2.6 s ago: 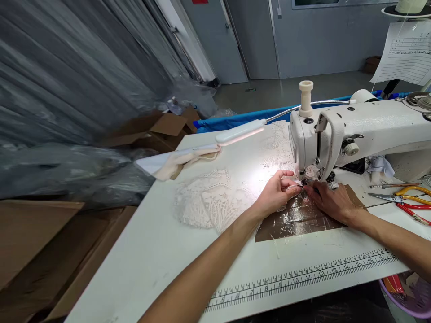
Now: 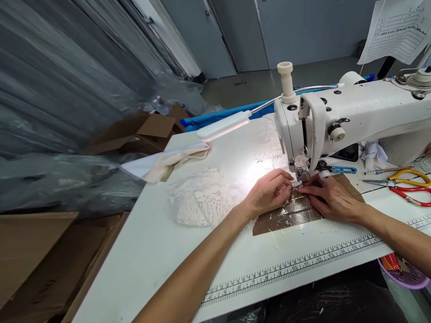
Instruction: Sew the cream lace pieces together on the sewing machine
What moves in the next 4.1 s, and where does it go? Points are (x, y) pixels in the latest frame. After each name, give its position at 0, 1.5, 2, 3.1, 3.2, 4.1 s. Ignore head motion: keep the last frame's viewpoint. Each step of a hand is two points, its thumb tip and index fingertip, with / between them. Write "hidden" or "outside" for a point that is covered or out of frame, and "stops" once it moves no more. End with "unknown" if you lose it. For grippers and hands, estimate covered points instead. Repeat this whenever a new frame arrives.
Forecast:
left hand: (290, 186)/(291, 189) (293, 191)/(296, 193) (295, 190)/(299, 190) (294, 191)/(296, 193) (295, 191)/(296, 193) (294, 196)/(299, 194)

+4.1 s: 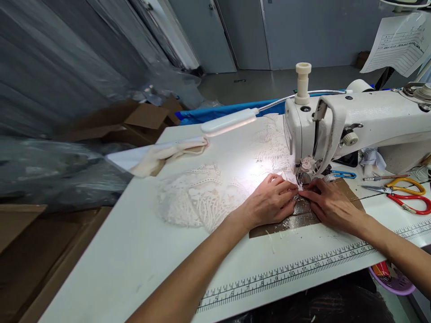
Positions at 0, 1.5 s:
left hand: (294, 198)/(298, 196) (295, 197)/(297, 186)
right hand: (310, 199)/(297, 194) (314, 180)/(311, 183)

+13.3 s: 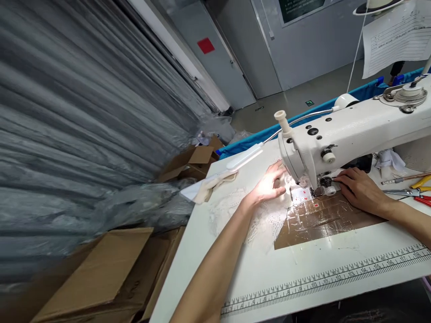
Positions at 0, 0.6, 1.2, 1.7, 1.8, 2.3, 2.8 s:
cream lace piece: (266, 224) (270, 219) (317, 231) (314, 253) (297, 255) (240, 281) hidden
cream lace piece: hidden hidden (239, 221) (239, 221) (239, 221) (236, 219) (324, 235)
right hand: (339, 183)/(335, 181) (341, 183)/(335, 180) (342, 196)/(333, 202) (339, 199)/(333, 208) stops

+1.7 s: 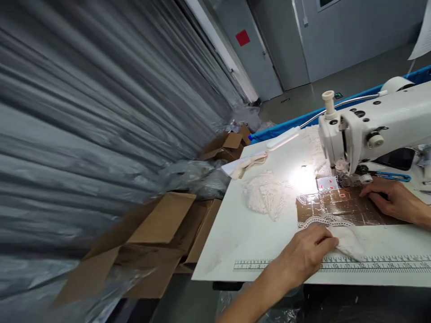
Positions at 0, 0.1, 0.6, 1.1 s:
cream lace piece: (337, 237) (319, 235) (267, 245) hidden
cream lace piece: (271, 195) (271, 195) (267, 193) (351, 220)
left hand: (320, 241)/(336, 243) (296, 243)/(316, 241) (287, 198)/(287, 201) (346, 209)/(346, 206)

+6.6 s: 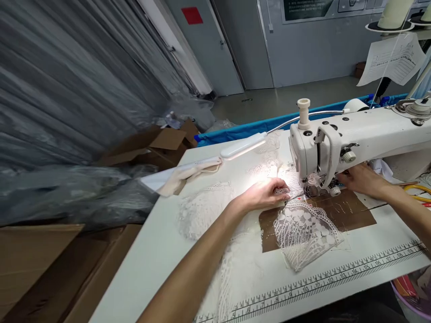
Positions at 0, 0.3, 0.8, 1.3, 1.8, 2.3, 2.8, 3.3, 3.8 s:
blue thread snips: hidden hidden (329, 203) (304, 202) (302, 206) (298, 203) (298, 211) (303, 213) (301, 214)
left hand: (291, 197)/(287, 196) (291, 192)/(283, 198) (294, 203)/(287, 211) (297, 205)/(289, 211) (285, 202)/(281, 203) (288, 211)/(281, 212) (292, 214)/(286, 215) (296, 216)/(288, 218) (297, 220)/(289, 220)
right hand: (335, 173)/(335, 172) (339, 185)/(338, 182) (327, 208)/(328, 215) (299, 191)/(301, 216) (288, 206)/(292, 203) (297, 197)/(302, 215) (288, 209)/(297, 217) (291, 209)/(302, 221) (292, 212)/(301, 220)

